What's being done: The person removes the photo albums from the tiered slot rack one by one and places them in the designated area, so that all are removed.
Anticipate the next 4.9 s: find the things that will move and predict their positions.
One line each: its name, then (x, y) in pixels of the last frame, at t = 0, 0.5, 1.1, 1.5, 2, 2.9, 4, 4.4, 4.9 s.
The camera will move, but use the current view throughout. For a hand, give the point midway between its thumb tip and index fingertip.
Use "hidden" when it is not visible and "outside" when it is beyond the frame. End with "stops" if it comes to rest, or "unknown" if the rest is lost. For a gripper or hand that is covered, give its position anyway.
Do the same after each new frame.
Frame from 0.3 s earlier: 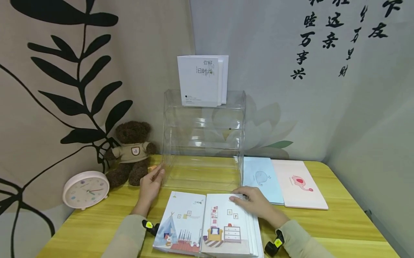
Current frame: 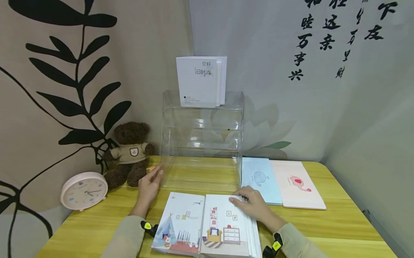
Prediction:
right hand: (226, 197) (226, 198) (227, 198) (227, 197) (226, 189) (214, 129) (204, 65) (201, 71) (200, 86)

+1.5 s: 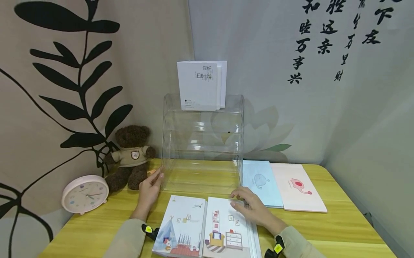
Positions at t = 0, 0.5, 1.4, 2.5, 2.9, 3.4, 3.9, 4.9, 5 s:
stack of white albums with Chinese title: (202, 86) (202, 86) (202, 86) (202, 86) (200, 88) (200, 91) (197, 94) (197, 99) (198, 99)
right hand: (227, 200) (226, 192) (214, 132) (204, 69) (201, 75) (200, 90) (199, 98) (203, 99) (204, 100)

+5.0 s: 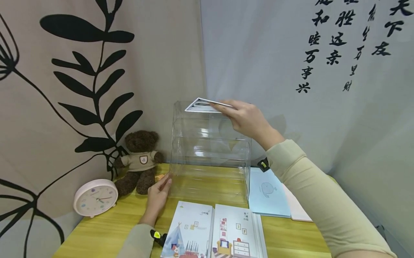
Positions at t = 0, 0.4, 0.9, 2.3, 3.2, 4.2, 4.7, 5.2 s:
stack of white albums with Chinese title: (208, 107) (220, 113) (239, 140) (251, 164) (281, 194) (289, 240) (288, 243) (284, 243)
right hand: (214, 109) (227, 120) (249, 152) (268, 170) (295, 186) (284, 214) (282, 215) (280, 214)

